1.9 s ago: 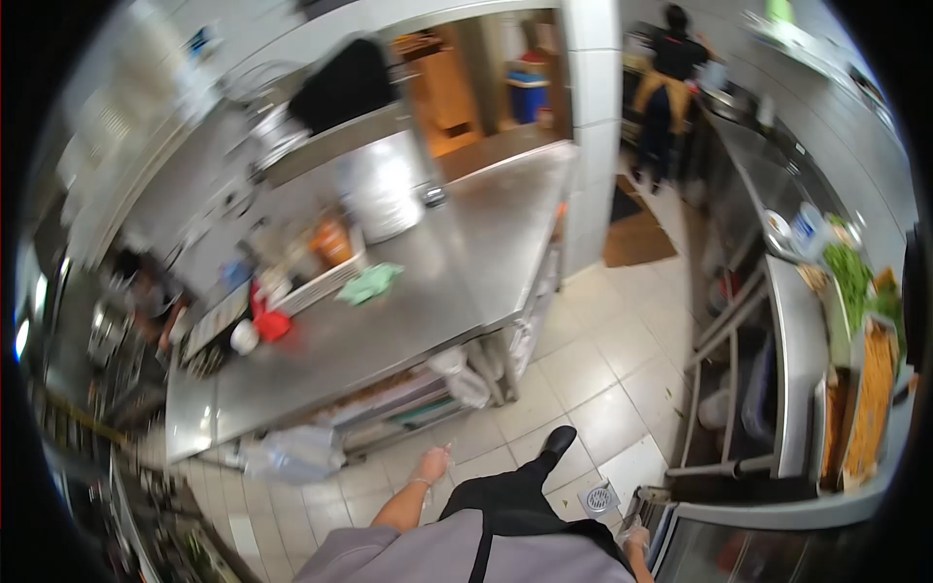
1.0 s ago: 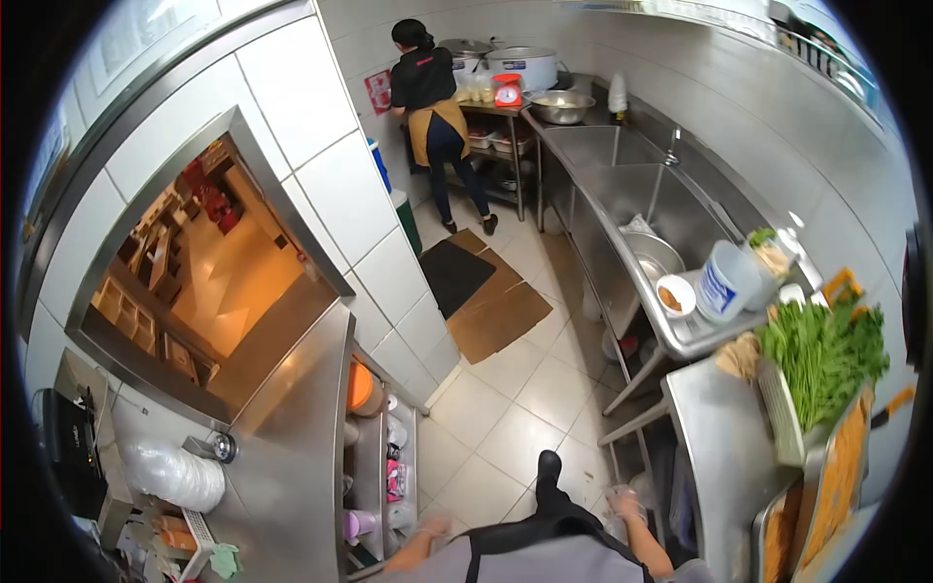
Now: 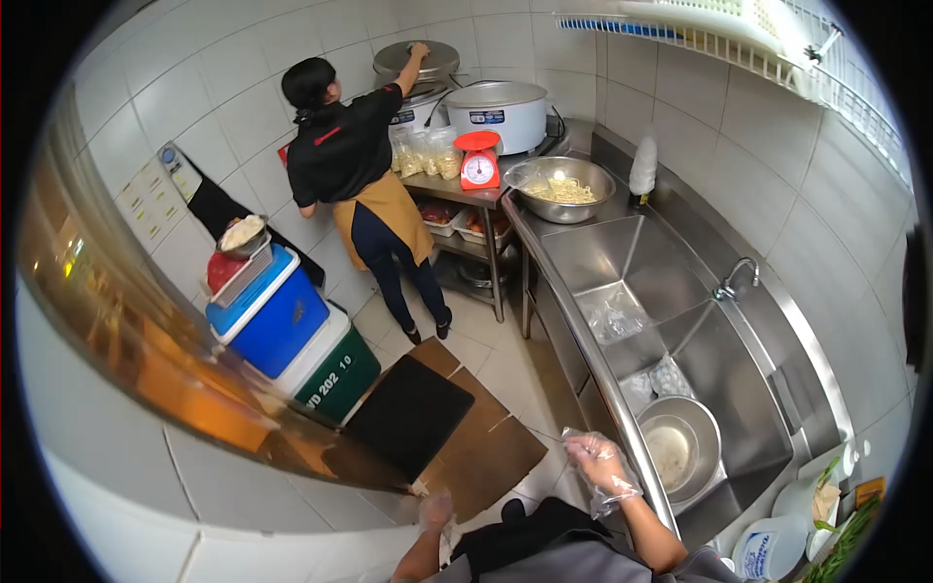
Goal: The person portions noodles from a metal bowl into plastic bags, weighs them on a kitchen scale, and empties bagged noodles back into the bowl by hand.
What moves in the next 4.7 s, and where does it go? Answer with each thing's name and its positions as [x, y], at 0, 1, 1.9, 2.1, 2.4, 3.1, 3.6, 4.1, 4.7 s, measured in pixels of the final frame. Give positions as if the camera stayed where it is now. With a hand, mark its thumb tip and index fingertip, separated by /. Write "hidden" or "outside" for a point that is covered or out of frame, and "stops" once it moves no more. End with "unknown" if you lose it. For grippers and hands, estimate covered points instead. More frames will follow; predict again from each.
clear plastic bag of noodles: [528, 178] [526, 114] [507, 83] [489, 76] [470, 85] [467, 84] [464, 80] [465, 88] [471, 86]
left hand: [446, 494]/[445, 495] [511, 169]/[511, 159] [512, 97]/[515, 98] [483, 86]/[483, 89] [462, 94]/[462, 99] [462, 99]/[459, 93] [465, 97]/[461, 92] [476, 123]/[467, 117] [469, 131]/[454, 111]
right hand: [573, 449]/[568, 443] [578, 221]/[579, 222] [513, 144]/[523, 127] [489, 125]/[492, 116] [474, 131]/[475, 124] [568, 194]/[573, 192] [523, 141]/[531, 138] [476, 131]/[483, 130] [558, 182]/[563, 184]

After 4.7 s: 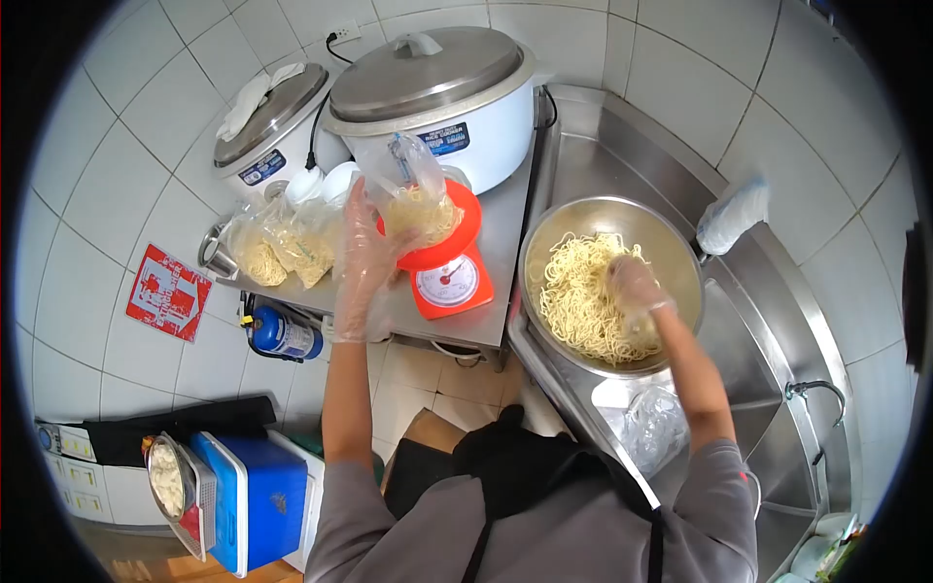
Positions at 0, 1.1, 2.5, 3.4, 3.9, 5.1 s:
handful of yellow noodles: hidden [608, 235] [675, 87] outside outside hidden
left hand: [414, 232]/[359, 181] [386, 217]/[344, 176] [385, 180]/[389, 173] unknown
right hand: [608, 277]/[613, 273] [645, 247]/[646, 215] outside unknown

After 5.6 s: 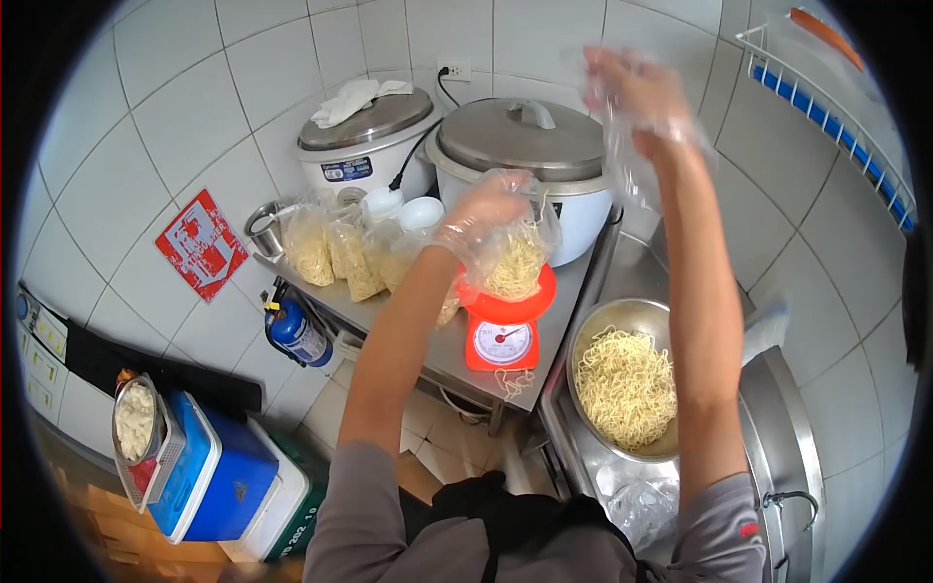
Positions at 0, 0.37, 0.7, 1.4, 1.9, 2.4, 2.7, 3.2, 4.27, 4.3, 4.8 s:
left hand: [525, 210]/[529, 181] [520, 212]/[519, 178] [510, 217]/[509, 182] [517, 251]/[515, 216] [503, 203]/[500, 184] [498, 200]/[492, 169] [488, 225]/[449, 182] [504, 271]/[492, 236] [638, 417]/[637, 359] [638, 413]/[636, 370] [616, 379]/[615, 373]
right hand: [592, 65]/[587, 67] [569, 208]/[577, 203] [504, 385]/[510, 378] [617, 348]/[624, 333] [571, 186]/[596, 199] [548, 206]/[567, 201] [571, 184]/[584, 209] [647, 275]/[644, 291] [696, 335]/[680, 321] [692, 335]/[679, 322] [645, 378]/[650, 368]

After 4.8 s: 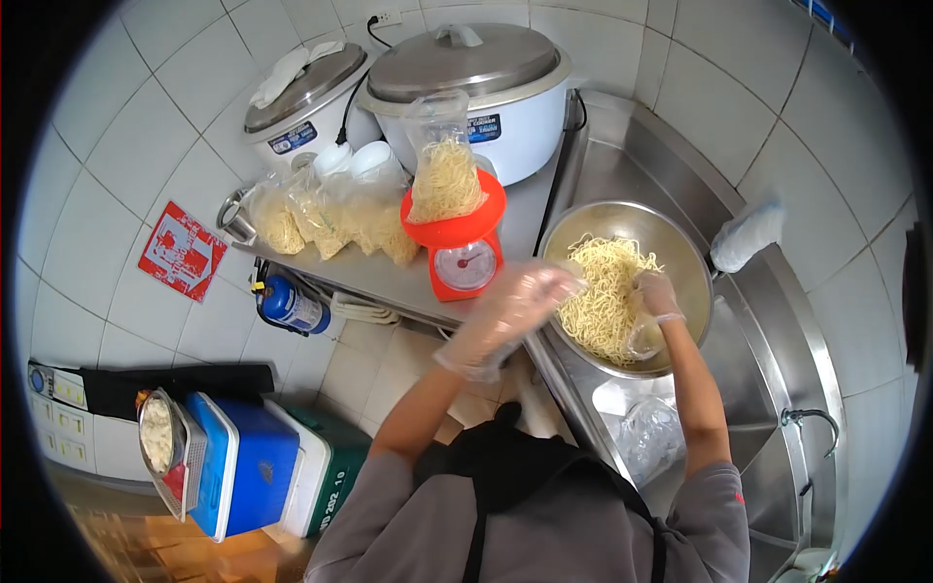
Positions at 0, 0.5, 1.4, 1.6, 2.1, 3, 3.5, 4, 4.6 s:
clear plastic bag of noodles: [443, 171] [443, 171] [439, 169] [435, 171] [437, 173] [448, 174] [454, 175] [620, 151] [617, 155]
handful of yellow noodles: [641, 268] [683, 181] [444, 27] [423, 87] hidden hidden hidden hidden hidden
left hand: [571, 288]/[572, 282] [511, 228]/[517, 216] [411, 120]/[408, 123] [411, 131]/[411, 127] [418, 114]/[413, 122] [436, 154]/[415, 133] [395, 157]/[391, 146] [406, 324]/[409, 315] [459, 316]/[461, 307]
right hand: [630, 287]/[636, 275] [702, 150]/[705, 162] outside [440, 69]/[443, 63] [495, 92]/[494, 90] [549, 186]/[562, 188] [455, 134]/[452, 128] [617, 118]/[622, 115] [646, 151]/[646, 157]

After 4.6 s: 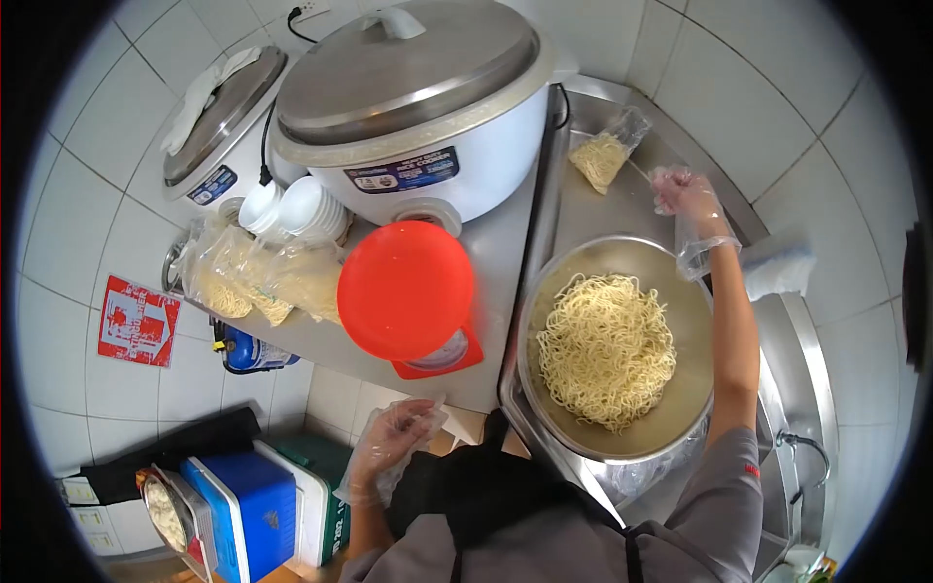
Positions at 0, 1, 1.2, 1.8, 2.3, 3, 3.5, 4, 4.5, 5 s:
clear plastic bag: hidden [835, 270] [751, 363] [615, 414] [558, 360] [576, 337] [557, 325] [609, 293] [622, 338] [631, 342]
handful of yellow noodles: hidden hidden hidden hidden [611, 337] [739, 305] [611, 312] [771, 308] [636, 356] [638, 368]
left hand: [430, 424]/[432, 405] [532, 471]/[531, 443] [626, 472]/[638, 442] [603, 431]/[607, 418] [529, 380]/[527, 354] [554, 362]/[550, 324] [535, 350]/[525, 309] [593, 318]/[598, 275] [599, 374]/[646, 339] [610, 341]/[609, 287]
right hand: [658, 175]/[657, 181] [867, 252]/[855, 247] [815, 323]/[796, 306] [627, 394]/[625, 385] [599, 378]/[590, 341] [781, 293]/[782, 264] [627, 312]/[632, 287] [807, 315]/[782, 290] [637, 339]/[628, 322] [680, 343]/[663, 325]

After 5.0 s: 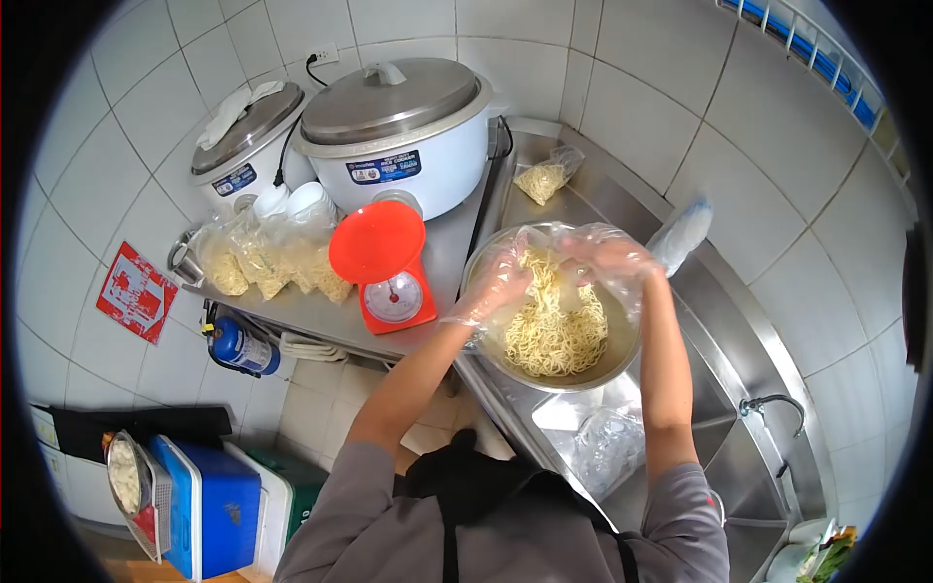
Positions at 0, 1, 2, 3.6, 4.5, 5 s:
clear plastic bag: [539, 265] [514, 279] [506, 274] hidden [520, 273] [521, 289]
handful of yellow noodles: [544, 277] [627, 205] [511, 276] hidden hidden hidden
left hand: [526, 273]/[522, 235] [528, 269]/[526, 246] [510, 290]/[511, 258] [514, 303]/[500, 256] [527, 295]/[511, 250] [528, 307]/[530, 263]
right hand: [566, 244]/[562, 249] [655, 175]/[651, 164] [514, 246]/[517, 244] [513, 177]/[514, 176] [544, 282]/[539, 252] [544, 277]/[539, 259]

